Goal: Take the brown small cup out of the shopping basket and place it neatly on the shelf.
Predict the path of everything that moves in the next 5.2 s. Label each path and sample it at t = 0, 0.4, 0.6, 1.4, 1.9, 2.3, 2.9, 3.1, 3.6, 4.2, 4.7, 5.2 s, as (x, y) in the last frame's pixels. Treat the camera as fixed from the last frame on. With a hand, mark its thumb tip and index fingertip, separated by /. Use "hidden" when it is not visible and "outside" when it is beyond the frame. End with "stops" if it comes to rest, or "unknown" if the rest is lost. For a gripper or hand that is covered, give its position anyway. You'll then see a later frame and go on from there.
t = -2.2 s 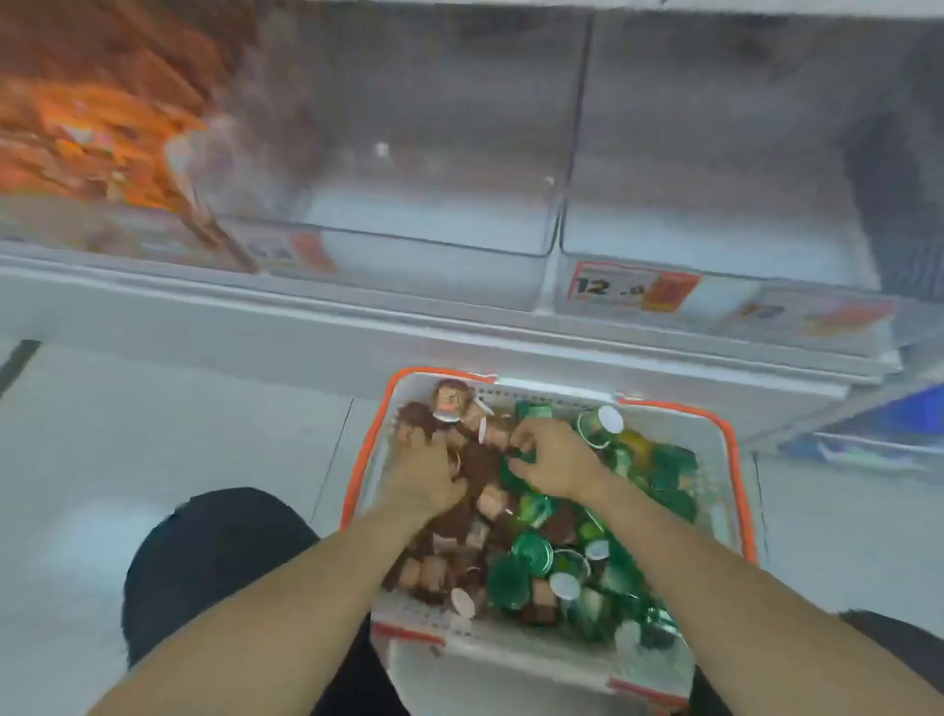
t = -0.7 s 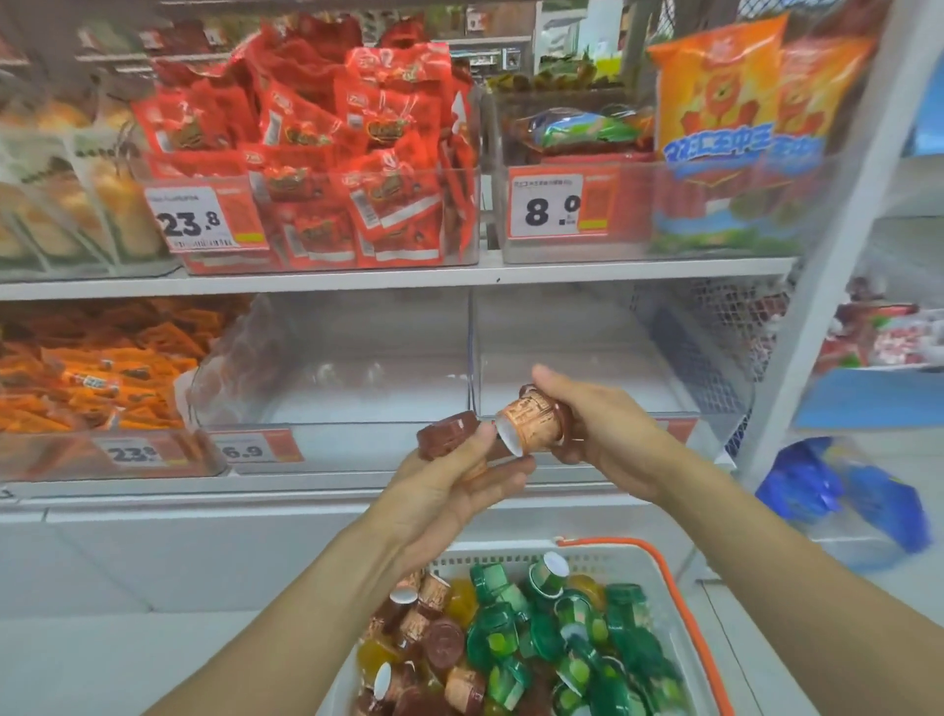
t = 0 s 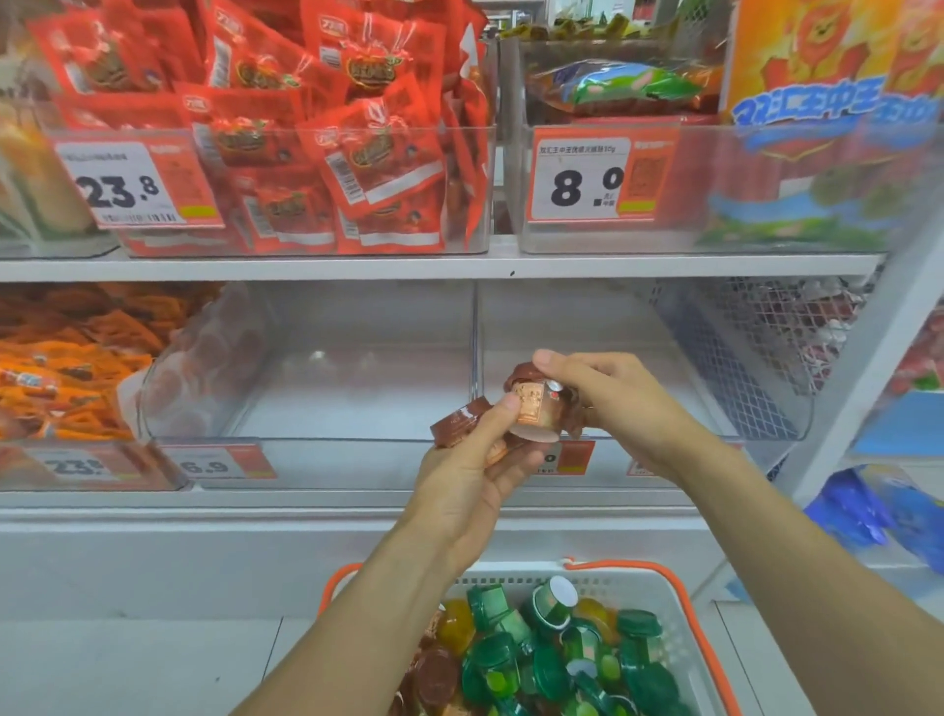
small brown jelly cup: (537, 404) (533, 383) (530, 412) (508, 429) stops
small brown jelly cup: (468, 430) (451, 428) (461, 426) (457, 394) (498, 387) (508, 369) (502, 402) stops
left hand: (520, 400)/(527, 404) (512, 434)/(495, 435) (518, 436)/(499, 428) (484, 379)/(482, 387) (518, 408)/(487, 364) (512, 409)/(489, 365) (493, 426)/(472, 377) (491, 427)/(468, 375) (495, 431)/(468, 375) (468, 466)/(475, 451) (430, 715)/(406, 652) (410, 706)/outside
right hand: (534, 355)/(527, 393) (528, 354)/(545, 368) (516, 389)/(551, 406) (507, 346)/(506, 372) (522, 377)/(489, 352) (529, 348)/(525, 348) (496, 401)/(506, 399) (500, 410)/(504, 394) (499, 407)/(503, 392) (536, 350)/(529, 354) (475, 662)/(480, 651) outside/(464, 685)

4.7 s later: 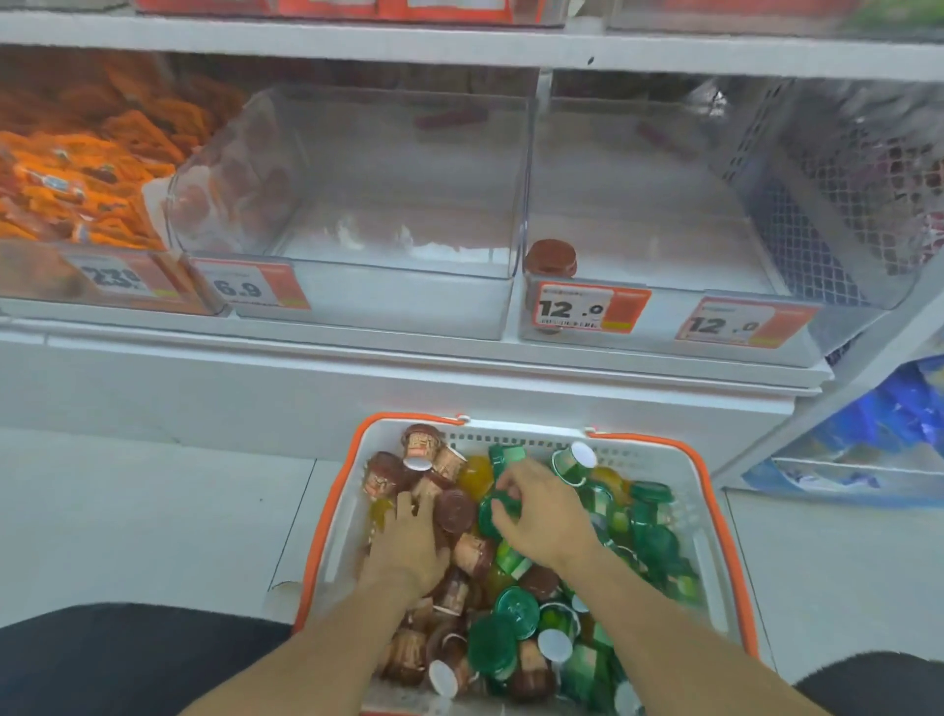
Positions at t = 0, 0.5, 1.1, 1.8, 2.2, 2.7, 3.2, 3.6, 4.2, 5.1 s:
small brown jelly cup: (472, 554) (466, 555) (508, 334) (587, 267) (589, 179) (552, 226) stops
small brown jelly cup: hidden (422, 563) (445, 421) (529, 371) (523, 344) (547, 324) (558, 302) (574, 295) (631, 271) (575, 179)
left hand: (448, 541)/(428, 492) (431, 531)/(423, 548) (473, 307)/(497, 395) (568, 264)/(568, 295) (529, 270)/(555, 318) (529, 255)/(571, 313) (539, 259)/(580, 297) (554, 217)/(606, 255) (593, 241)/(631, 249) (594, 281)/(586, 251)
right hand: (494, 500)/(499, 493) (470, 581)/(480, 523) (514, 287)/(484, 340) (608, 242)/(596, 262) (597, 158)/(607, 174) (540, 224)/(551, 215) (579, 164)/(577, 180) (621, 256)/(601, 245) (655, 208)/(637, 221) (561, 146)/(582, 168)

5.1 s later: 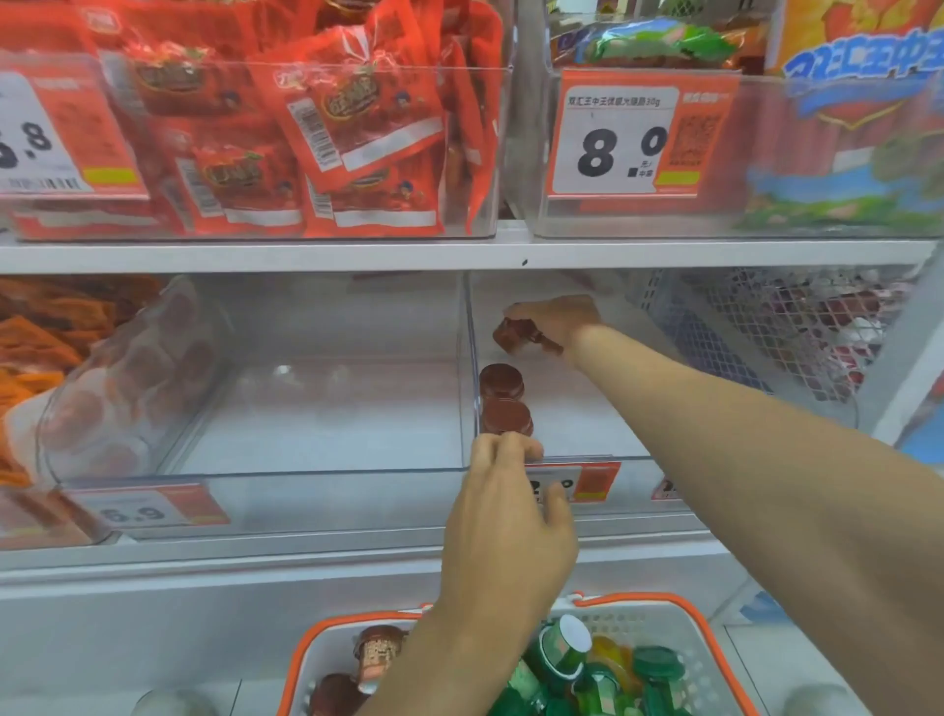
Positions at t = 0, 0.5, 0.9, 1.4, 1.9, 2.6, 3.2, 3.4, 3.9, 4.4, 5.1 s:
small brown jelly cup: (515, 332) (497, 359) stops
small brown jelly cup: (379, 654) (379, 654) (379, 654) (379, 654) (379, 654) (370, 662) (473, 610) (523, 578) (589, 457) (579, 428) (576, 451)
small brown jelly cup: hidden hidden hidden hidden hidden outside (388, 688) (437, 668) (529, 524) (461, 491) (484, 430)
left hand: (562, 464)/(548, 431) (561, 458)/(544, 426) (565, 465)/(547, 430) (503, 562)/(516, 553) outside outside (450, 556)/(458, 709) (509, 529)/(518, 698) (578, 413)/(588, 501) (465, 445)/(507, 483) (479, 372)/(502, 399)
right hand: (498, 307)/(520, 321) (474, 341)/(485, 339) (488, 348)/(502, 331) (584, 371)/(576, 373) (463, 683)/(450, 675) (355, 684)/(376, 625) (493, 615)/(438, 586) (543, 582)/(493, 504) (570, 410)/(563, 406) (584, 417)/(587, 424) (567, 424)/(566, 407)

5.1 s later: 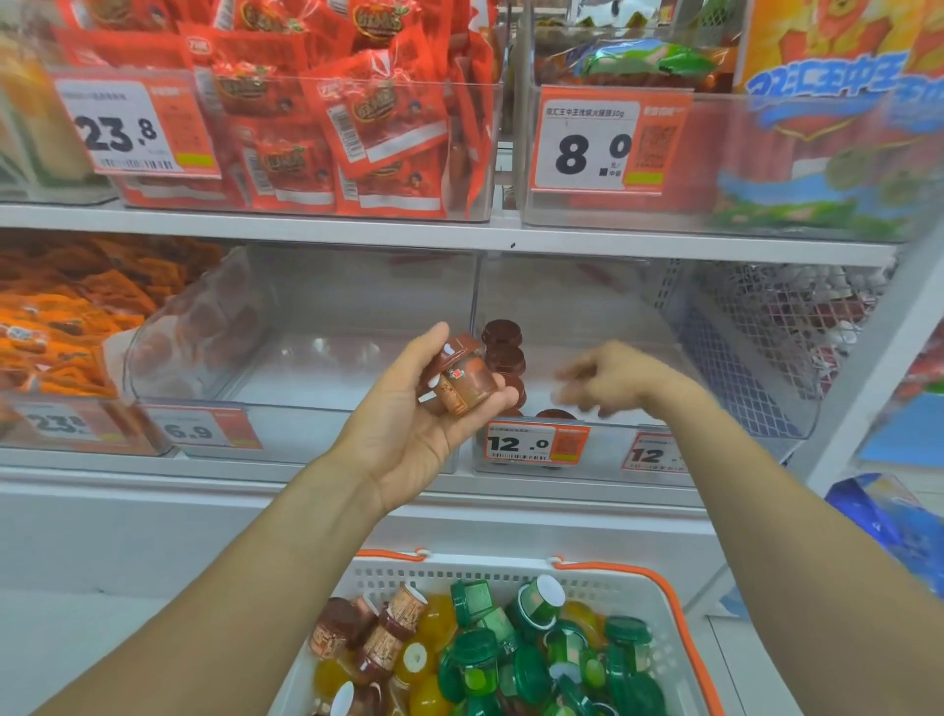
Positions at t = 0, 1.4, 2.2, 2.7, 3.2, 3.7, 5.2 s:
small brown jelly cup: (462, 376) (560, 366) (550, 399) stops
small brown jelly cup: hidden hidden hidden hidden (402, 610) (384, 622) (554, 374)
small brown jelly cup: hidden hidden hidden hidden (339, 627) (345, 629) (490, 502)
left hand: (458, 327)/(481, 356) (530, 434)/(516, 427) (538, 437)/(522, 409) (494, 455)/(498, 452) (396, 699)/(399, 641) (335, 706)/(364, 651) (470, 457)/(532, 470)
right hand: (552, 396)/(556, 383) (562, 353)/(573, 352) (546, 400)/(548, 389) (539, 317)/(567, 378) (436, 635)/(435, 618) (413, 630)/(366, 594) (534, 321)/(507, 366)

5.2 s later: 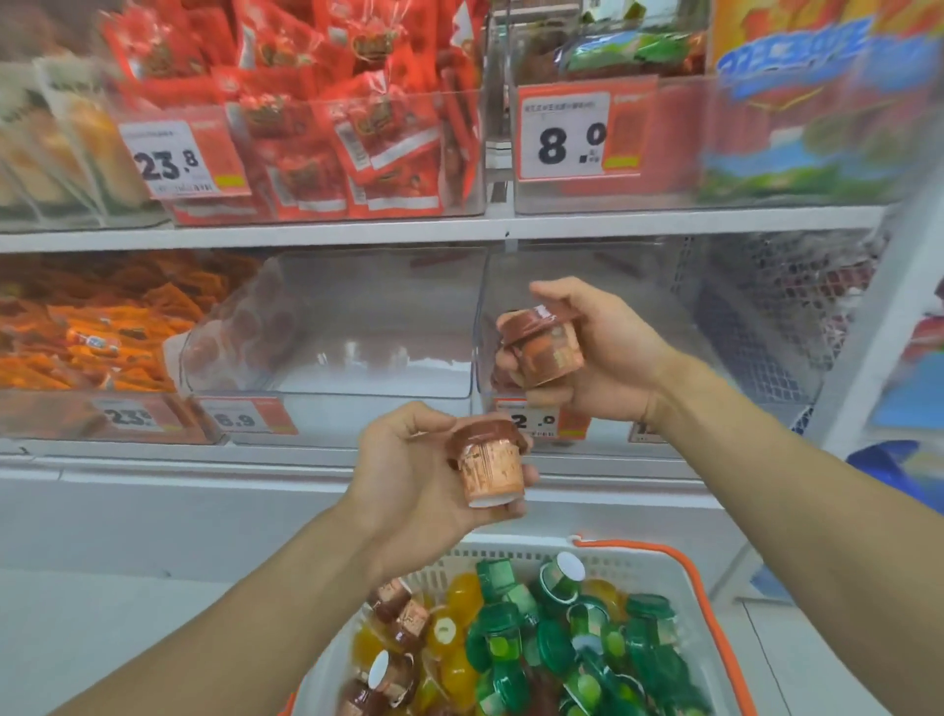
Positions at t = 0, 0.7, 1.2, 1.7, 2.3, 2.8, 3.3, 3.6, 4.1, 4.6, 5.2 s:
small brown jelly cup: (541, 344) (514, 383) (522, 358) (575, 335) (554, 349) stops
small brown jelly cup: (488, 461) (503, 466) (509, 467) (477, 466) (469, 453) (487, 388) (529, 358) (554, 313) (560, 320) (549, 324) (552, 325)
left hand: (467, 419)/(527, 433) (508, 382)/(547, 402) (515, 393)/(542, 415) (491, 409)/(516, 428) (471, 397)/(509, 418) (543, 393)/(488, 338) (556, 389)/(518, 347) (549, 401)/(528, 344) (524, 388)/(543, 383) (533, 379)/(542, 367) (432, 626)/(429, 562)
right hand: (520, 297)/(499, 340) (517, 317)/(496, 331) (538, 340)/(525, 327) (570, 329)/(574, 319) (560, 336)/(549, 334) (495, 383)/(505, 387) (545, 333)/(535, 337) (571, 307)/(570, 295) (559, 328)/(557, 311) (552, 310)/(546, 304) (506, 490)/(502, 494)

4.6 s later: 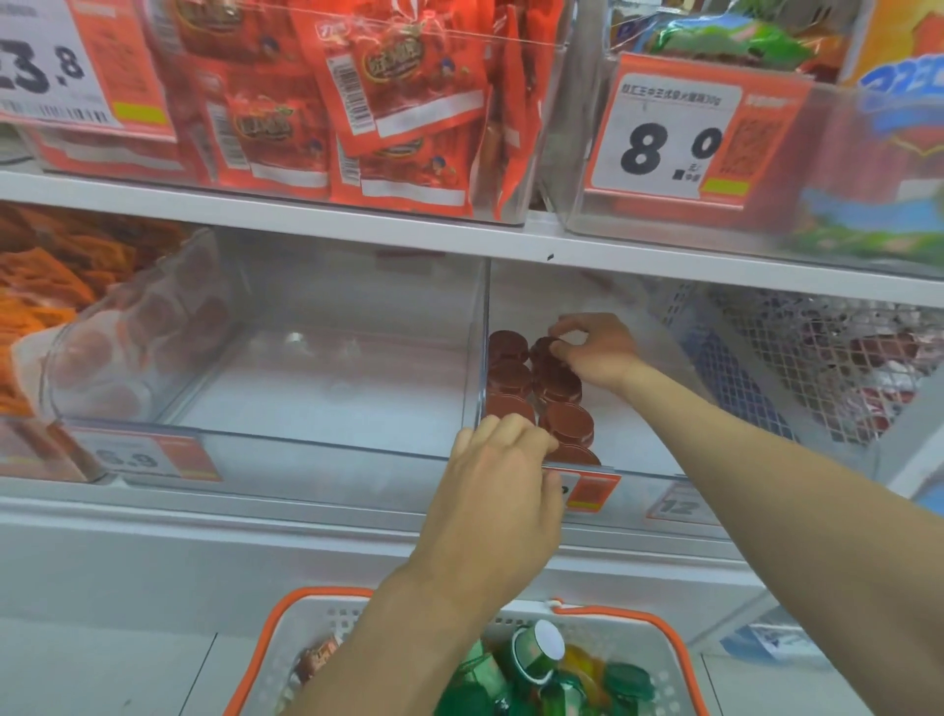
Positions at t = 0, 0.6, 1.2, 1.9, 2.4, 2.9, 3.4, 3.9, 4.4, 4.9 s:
small brown jelly cup: hidden hidden (359, 703) (358, 696) (363, 704) (407, 669) (507, 492) (553, 456) (529, 331) (514, 320)
small brown jelly cup: (317, 658) (317, 658) (329, 658) (331, 664) (329, 670) (301, 684) (425, 604) (515, 567) (472, 535) (449, 508)
left hand: (560, 449)/(568, 431) outside/(383, 641) outside/(350, 643) (322, 712)/(338, 666) (349, 713)/(334, 647) (281, 682)/(346, 651) (475, 479)/(513, 594) (558, 449)/(604, 535) (493, 481)/(515, 500) (457, 455)/(480, 471)
right hand: (555, 339)/(548, 331) (520, 606)/(513, 610) outside (350, 715)/(360, 660) outside/(364, 685) (399, 681)/(393, 655) (515, 475)/(489, 496) (581, 431)/(541, 466) (523, 308)/(541, 319) (500, 321)/(523, 306)

